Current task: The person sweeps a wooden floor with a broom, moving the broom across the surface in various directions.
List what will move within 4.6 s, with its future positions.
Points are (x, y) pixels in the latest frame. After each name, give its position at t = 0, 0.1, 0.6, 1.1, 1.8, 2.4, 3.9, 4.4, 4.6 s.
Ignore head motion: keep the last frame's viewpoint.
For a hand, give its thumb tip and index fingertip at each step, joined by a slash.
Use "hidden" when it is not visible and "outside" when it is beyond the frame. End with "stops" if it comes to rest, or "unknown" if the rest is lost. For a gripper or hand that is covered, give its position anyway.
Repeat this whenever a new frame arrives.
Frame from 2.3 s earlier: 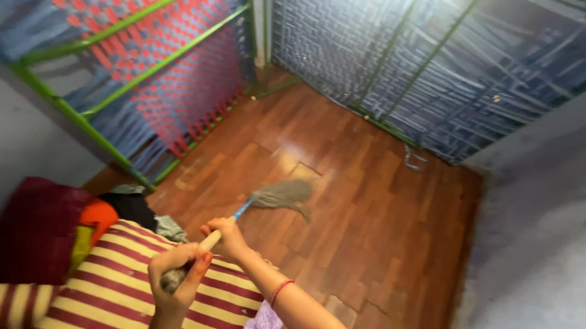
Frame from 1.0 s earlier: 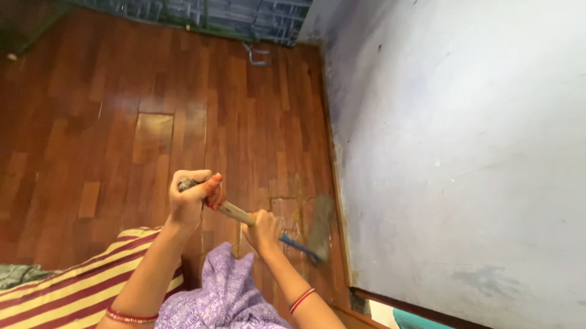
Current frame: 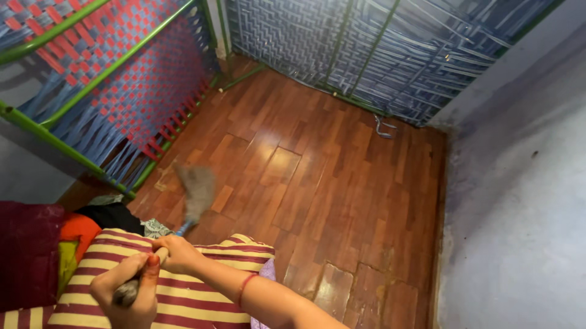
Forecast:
string mop with wooden and blue handle: (182, 229) (170, 232) (237, 247) (369, 290) (181, 196) (200, 187) (232, 118) (219, 122) (251, 107)
left hand: (156, 256)/(152, 258) (142, 257)/(137, 261) (99, 220)/(120, 250) (275, 199)/(279, 227) (155, 232)/(159, 247) (135, 219)/(153, 221) (226, 143)/(228, 145) (187, 140)/(197, 149) (222, 120)/(225, 130)
right hand: (148, 258)/(157, 253) (138, 262)/(140, 254) (194, 254)/(196, 251) (322, 257)/(325, 263) (163, 233)/(166, 225) (174, 215)/(176, 212) (215, 159)/(220, 155) (199, 162)/(198, 161) (231, 139)/(232, 138)

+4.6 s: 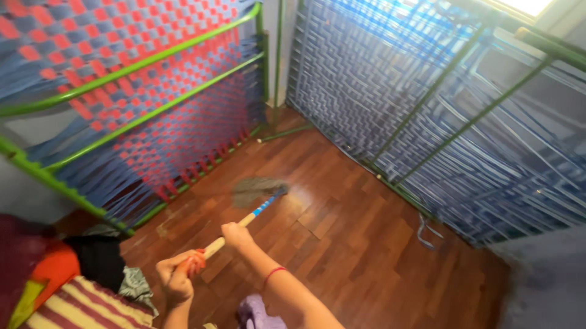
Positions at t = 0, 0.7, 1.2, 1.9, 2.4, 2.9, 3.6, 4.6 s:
string mop with wooden and blue handle: (252, 216) (377, 274) (365, 179) (322, 146) (402, 200) (423, 232) (210, 162) (485, 319)
left hand: (188, 261)/(190, 274) (327, 220)/(323, 231) (324, 164)/(320, 176) (290, 136)/(290, 149) (361, 184)/(362, 194) (372, 202)/(375, 213) (163, 183)/(171, 189) (436, 303)/(433, 310)
right hand: (224, 234)/(226, 233) (339, 248)/(341, 245) (332, 178)/(329, 183) (286, 164)/(288, 163) (363, 207)/(360, 203) (381, 216)/(385, 224) (189, 191)/(184, 182) (436, 294)/(435, 298)

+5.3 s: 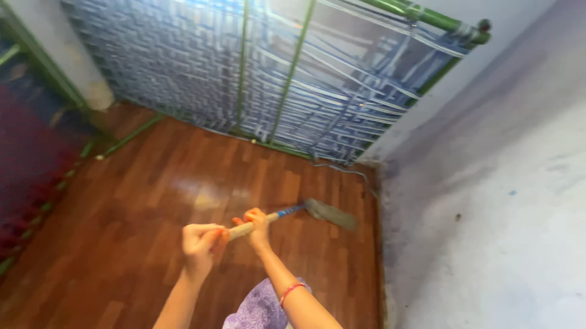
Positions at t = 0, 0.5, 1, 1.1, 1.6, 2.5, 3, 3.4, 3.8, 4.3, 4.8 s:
string mop with wooden and blue handle: (277, 215) outside (26, 305) (65, 298) outside outside outside outside outside outside outside
left hand: (216, 232)/(223, 244) outside outside outside outside outside unknown
right hand: (236, 221)/(246, 225) outside outside (49, 323)/(44, 319) (241, 326)/(239, 322) outside outside outside outside outside outside

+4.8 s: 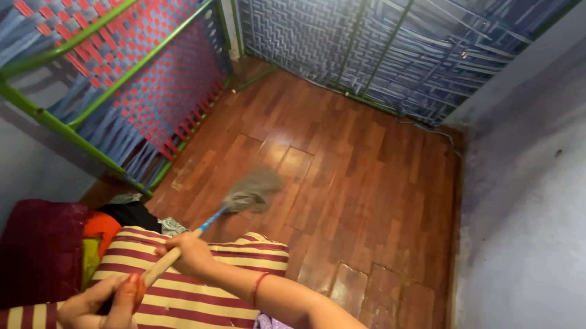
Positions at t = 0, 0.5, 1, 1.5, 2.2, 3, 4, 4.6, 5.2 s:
string mop with wooden and blue handle: (201, 228) (221, 204) (357, 219) (426, 321) (303, 187) (276, 167) (393, 170) (252, 106) (213, 135)
left hand: (135, 285)/(140, 283) (156, 239)/(164, 257) (311, 227)/(313, 236) (386, 223)/(366, 229) (241, 197)/(240, 215) (254, 193)/(255, 199) (353, 144)/(343, 149) (247, 114)/(248, 107) (162, 133)/(168, 137)
right hand: (158, 253)/(167, 256) (194, 225)/(197, 226) (322, 226)/(322, 227) (384, 278)/(385, 281) (263, 193)/(273, 198) (253, 189)/(252, 189) (358, 163)/(363, 172) (234, 142)/(237, 142) (197, 179)/(196, 176)

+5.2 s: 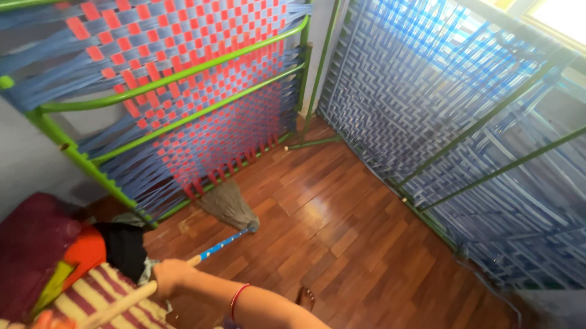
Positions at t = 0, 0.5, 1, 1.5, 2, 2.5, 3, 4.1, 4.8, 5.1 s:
string mop with wooden and blue handle: (197, 259) (312, 175) (356, 175) (231, 198) (207, 240) (334, 193) (366, 213) (278, 223) outside outside
left hand: (101, 287)/(107, 294) (288, 211)/(290, 211) (322, 196)/(320, 204) (200, 230)/(203, 245) (104, 291)/(106, 302) (296, 208)/(286, 218) (316, 199)/(304, 209) (219, 236)/(217, 249) outside outside
right hand: (157, 296)/(162, 286) (290, 197)/(288, 196) (325, 190)/(333, 192) (205, 222)/(199, 224) (174, 275)/(176, 270) (306, 206)/(308, 205) (328, 212)/(330, 216) (253, 227)/(254, 227) outside outside

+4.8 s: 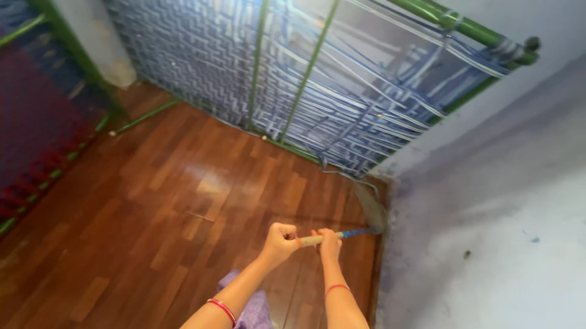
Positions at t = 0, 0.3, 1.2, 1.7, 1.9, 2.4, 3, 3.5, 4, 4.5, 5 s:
string mop with wooden and blue handle: (343, 235) (334, 240) outside (7, 291) (136, 280) outside (118, 322) outside outside outside outside
left hand: (298, 238)/(285, 241) (291, 250)/(292, 258) outside outside outside outside outside outside outside outside outside
right hand: (316, 227)/(318, 230) (311, 229)/(310, 237) outside (17, 295)/(18, 289) (124, 284)/(122, 279) outside/(276, 322) (100, 323)/(102, 324) outside outside outside outside

